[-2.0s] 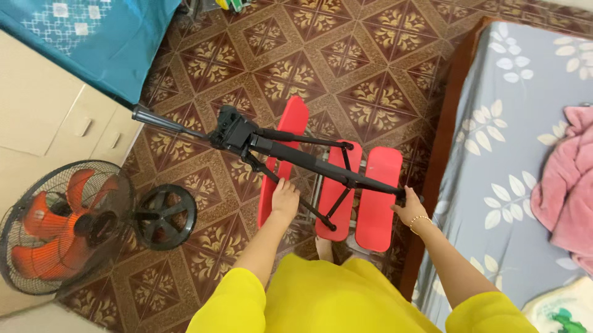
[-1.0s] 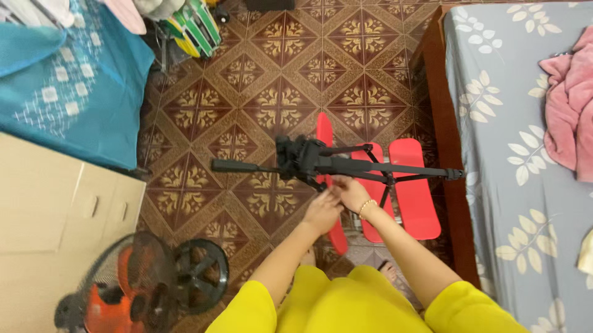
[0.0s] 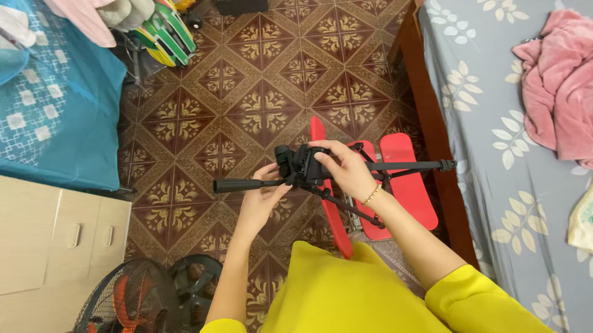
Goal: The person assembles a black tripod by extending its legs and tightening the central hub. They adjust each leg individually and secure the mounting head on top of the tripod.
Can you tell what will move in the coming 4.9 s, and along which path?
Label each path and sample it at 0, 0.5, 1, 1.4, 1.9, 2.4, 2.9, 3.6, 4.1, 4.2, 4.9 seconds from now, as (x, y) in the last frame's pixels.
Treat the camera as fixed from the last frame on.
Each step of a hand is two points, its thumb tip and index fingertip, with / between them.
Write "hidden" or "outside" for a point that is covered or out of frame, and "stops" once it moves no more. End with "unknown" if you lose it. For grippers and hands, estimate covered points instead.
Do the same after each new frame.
left hand: (288, 186)/(276, 165) (274, 179)/(269, 167) (261, 172)/(252, 161) (236, 177)/(225, 165) (232, 179)/(220, 168) (221, 181)/(209, 169) (207, 183)/(192, 170) (186, 183)/(171, 170) (179, 183)/(166, 171) (174, 179)/(159, 167) (150, 185)/(132, 171)
right hand: (318, 156)/(311, 144) (336, 154)/(333, 140) (329, 192)/(334, 182) (310, 208)/(311, 207) (329, 196)/(328, 201) (324, 195)/(321, 203) (318, 195)/(320, 210) (332, 200)/(337, 212) (308, 201)/(315, 213) (319, 200)/(325, 213) (304, 205)/(311, 220)

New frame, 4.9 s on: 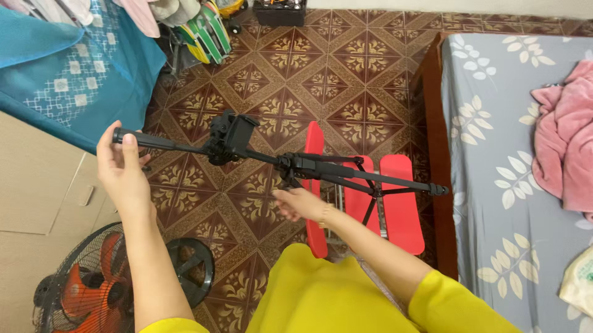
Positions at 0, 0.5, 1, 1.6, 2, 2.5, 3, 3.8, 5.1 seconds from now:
left hand: (130, 135)/(120, 123) (131, 136)/(122, 123) (139, 144)/(127, 129) (135, 144)/(122, 128) (109, 121)/(100, 111) (92, 117)/(83, 105) (106, 133)/(98, 119) (85, 125)/(78, 113) (104, 113)/(95, 104)
right hand: (277, 193)/(283, 210) (291, 206)/(297, 219) (290, 203)/(291, 214) (319, 204)/(317, 213) (288, 202)/(294, 213) (300, 197)/(307, 208) (280, 198)/(283, 216) (318, 189)/(316, 190) (280, 177)/(287, 169)

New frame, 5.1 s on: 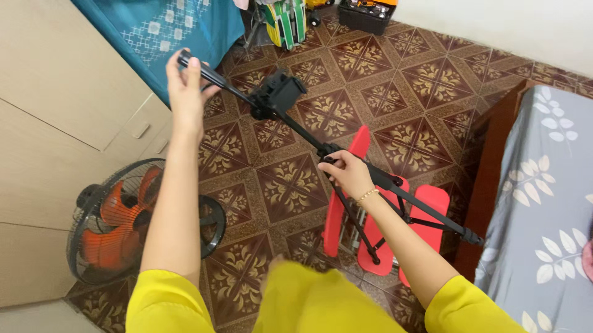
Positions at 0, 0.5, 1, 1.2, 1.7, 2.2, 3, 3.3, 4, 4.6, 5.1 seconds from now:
black tripod: (335, 157) (332, 161) (319, 164) (313, 162) (320, 168) (334, 169) (344, 168) (341, 171) stops
left hand: (195, 61)/(188, 51) (202, 72)/(200, 59) (205, 84)/(203, 71) (208, 88)/(206, 76) (214, 92)/(211, 76) (226, 90)/(222, 74) (229, 84)/(223, 71) (230, 86)/(225, 73) (232, 94)/(229, 82) (243, 106)/(240, 94) (245, 113)/(243, 102)
right hand: (323, 167)/(330, 163) (311, 186)/(318, 181) (351, 191)/(362, 177) (329, 180)/(336, 161) (319, 206)/(321, 197) (337, 207)/(337, 197) (346, 197)/(351, 198) (346, 198)/(347, 200) (335, 197)/(334, 199) (339, 197)/(336, 203) (316, 192)/(319, 199)

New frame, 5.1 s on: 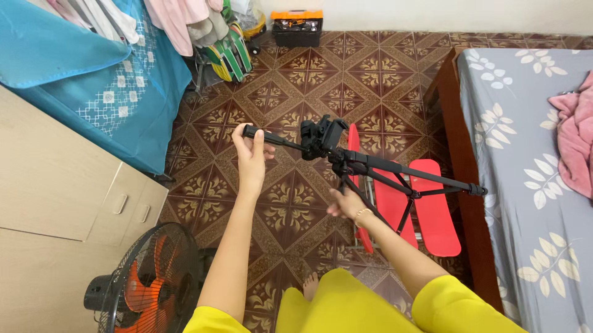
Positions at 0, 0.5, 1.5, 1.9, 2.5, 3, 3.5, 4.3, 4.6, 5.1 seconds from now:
black tripod: (348, 161) (349, 160) (351, 159) (353, 157) (349, 153) (350, 148) (322, 158) (316, 157) stops
left hand: (259, 132)/(251, 124) (263, 135)/(255, 127) (273, 138)/(266, 131) (280, 137)/(272, 130) (306, 141)/(286, 131) (404, 156)/(401, 135) (388, 156)/(375, 147) stops
right hand: (332, 190)/(334, 196) (322, 182)/(324, 191) (318, 182)/(325, 192) (343, 194)/(346, 203) (368, 165)/(372, 147) (393, 165)/(393, 151) (449, 185)/(453, 176) (444, 178)/(441, 188) (446, 189)/(438, 192) (438, 188)/(433, 189)

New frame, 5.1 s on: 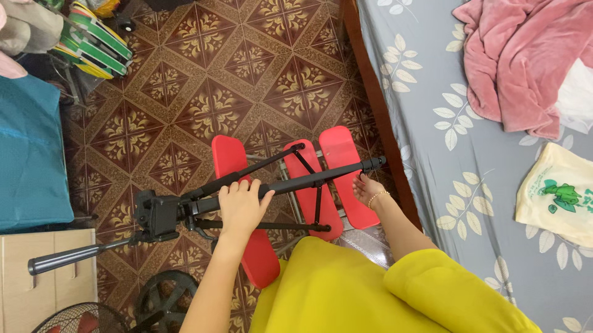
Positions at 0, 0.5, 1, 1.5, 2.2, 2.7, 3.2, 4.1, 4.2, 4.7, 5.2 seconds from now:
black tripod: (198, 206) (196, 205) (198, 204) (196, 205) (196, 204) (197, 204) (197, 209) (189, 224) (188, 223) (190, 223) (181, 222)
left hand: (271, 191)/(256, 184) (263, 193)/(280, 173) (277, 186)/(281, 173) (276, 185)/(280, 173) (276, 183)/(279, 171) (278, 186)/(281, 171) (342, 190)/(347, 166) (367, 172)/(361, 163) (368, 171)/(362, 163) (367, 171)/(363, 162) (376, 164)/(371, 158)
right hand: (362, 173)/(357, 176) (376, 165)/(368, 175) (374, 159)/(362, 169) (365, 152)/(361, 169) (371, 154)/(370, 168) (377, 167)/(371, 173) (383, 161)/(374, 169) (376, 163)/(370, 177) (382, 165)/(372, 175) (382, 162)/(379, 166) (384, 165)/(387, 164)

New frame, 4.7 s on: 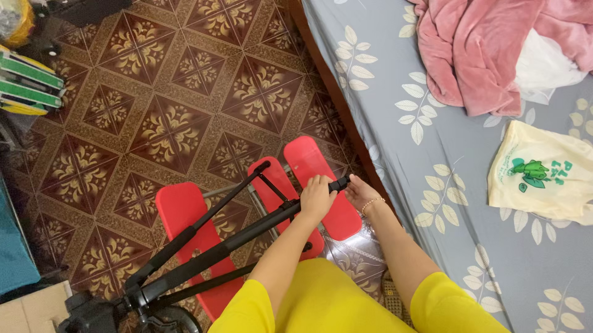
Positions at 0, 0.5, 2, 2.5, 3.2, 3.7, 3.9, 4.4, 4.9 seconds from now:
black tripod: (148, 292) (138, 294) (171, 297) (169, 289) (170, 275) (167, 282) (179, 283) (210, 280) (189, 305)
left hand: (334, 193)/(328, 184) (343, 183)/(337, 177) (225, 223)/(213, 227) (238, 217)/(224, 221) (167, 329)/outside outside/(94, 318) outside outside outside
right hand: (350, 174)/(348, 177) (353, 177)/(356, 172) (340, 191)/(334, 204) (335, 192)/(329, 202) (305, 215)/(299, 205) (300, 216)/(296, 207) (305, 208)/(303, 198) (312, 185)/(304, 176) (297, 187)/(288, 176)

